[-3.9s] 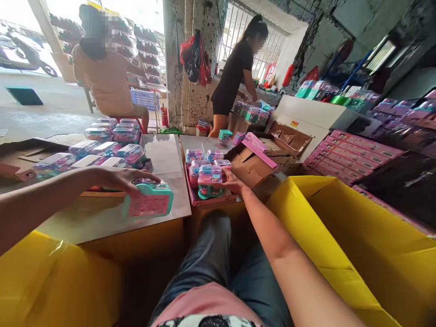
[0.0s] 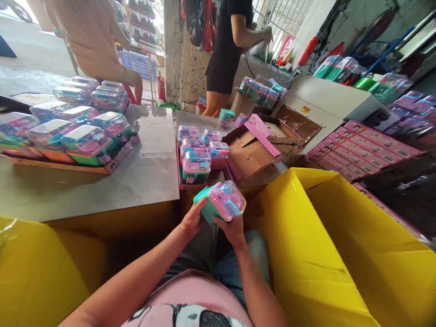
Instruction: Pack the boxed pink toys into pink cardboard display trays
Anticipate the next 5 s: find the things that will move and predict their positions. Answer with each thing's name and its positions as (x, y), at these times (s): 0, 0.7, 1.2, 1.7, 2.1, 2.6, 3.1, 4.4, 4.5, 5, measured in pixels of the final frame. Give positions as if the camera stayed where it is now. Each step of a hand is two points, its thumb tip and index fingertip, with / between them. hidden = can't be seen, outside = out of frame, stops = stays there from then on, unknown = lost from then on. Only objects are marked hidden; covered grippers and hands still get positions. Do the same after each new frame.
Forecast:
teal toy box with clear pink lid: (221, 203) (215, 218) (239, 161) (227, 168) (226, 167) (228, 163) (224, 167) (219, 169) (222, 169) (222, 169)
right hand: (215, 217)/(225, 199) (229, 230)/(219, 196) (234, 177)/(235, 167) (229, 171)/(234, 162) (212, 184)/(208, 181) (212, 178)/(208, 177) (207, 188)/(206, 186) (215, 159)/(216, 149) (218, 148)/(219, 142) (206, 137)/(210, 133)

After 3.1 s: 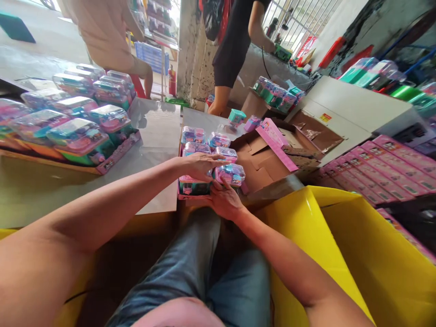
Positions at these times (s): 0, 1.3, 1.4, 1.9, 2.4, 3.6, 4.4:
left hand: (212, 178)/(231, 163) (216, 175)/(222, 161) (218, 159)/(220, 145) (211, 145)/(206, 133) (206, 131)/(206, 130) (211, 141)/(209, 137) (214, 139)/(204, 131)
right hand: (208, 199)/(208, 195) (221, 167)/(223, 155) (226, 155)/(227, 147) (214, 140)/(218, 136) (215, 134)/(213, 128) (212, 135)/(211, 131) (220, 137)/(226, 132)

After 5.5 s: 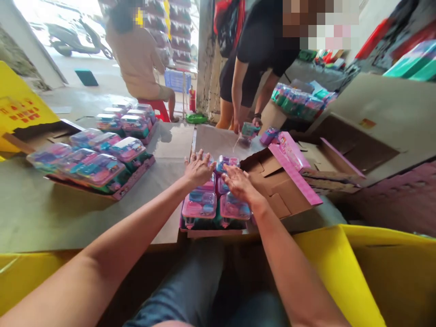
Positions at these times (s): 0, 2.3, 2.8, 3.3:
teal toy box with clear pink lid: (234, 210) (216, 212) (203, 222) (188, 163)
pink display tray filled with toy boxes: (215, 200) (199, 197) (182, 205) (173, 161)
left hand: (216, 164)/(211, 156) (169, 226)/(158, 204) (158, 257)/(136, 232) (174, 189)/(156, 173)

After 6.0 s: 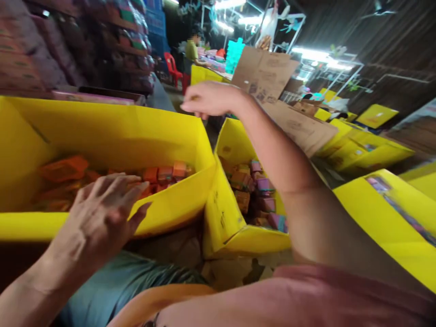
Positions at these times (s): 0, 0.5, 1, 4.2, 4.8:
lilac-pink toy box with clear lid: hidden (278, 183) (254, 158) hidden hidden
left hand: (144, 204)/(146, 185) (213, 204)/(216, 201) (214, 200)/(216, 191) unknown

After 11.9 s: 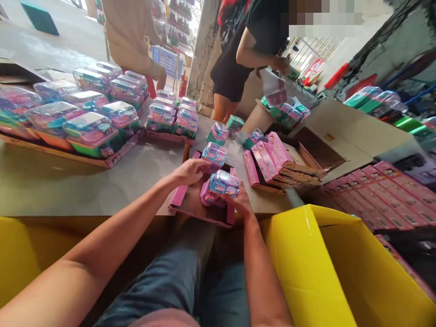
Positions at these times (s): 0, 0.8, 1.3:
lilac-pink toy box with clear lid: (214, 156) (209, 150) (204, 148)
pink toy box with blue-rimmed lid: (221, 188) (214, 183) (220, 176)
left hand: (201, 172)/(211, 166) (221, 163)/(226, 154) (219, 161)/(222, 151)
right hand: (222, 193)/(234, 172) (212, 182)/(224, 165) (218, 177)/(229, 161)

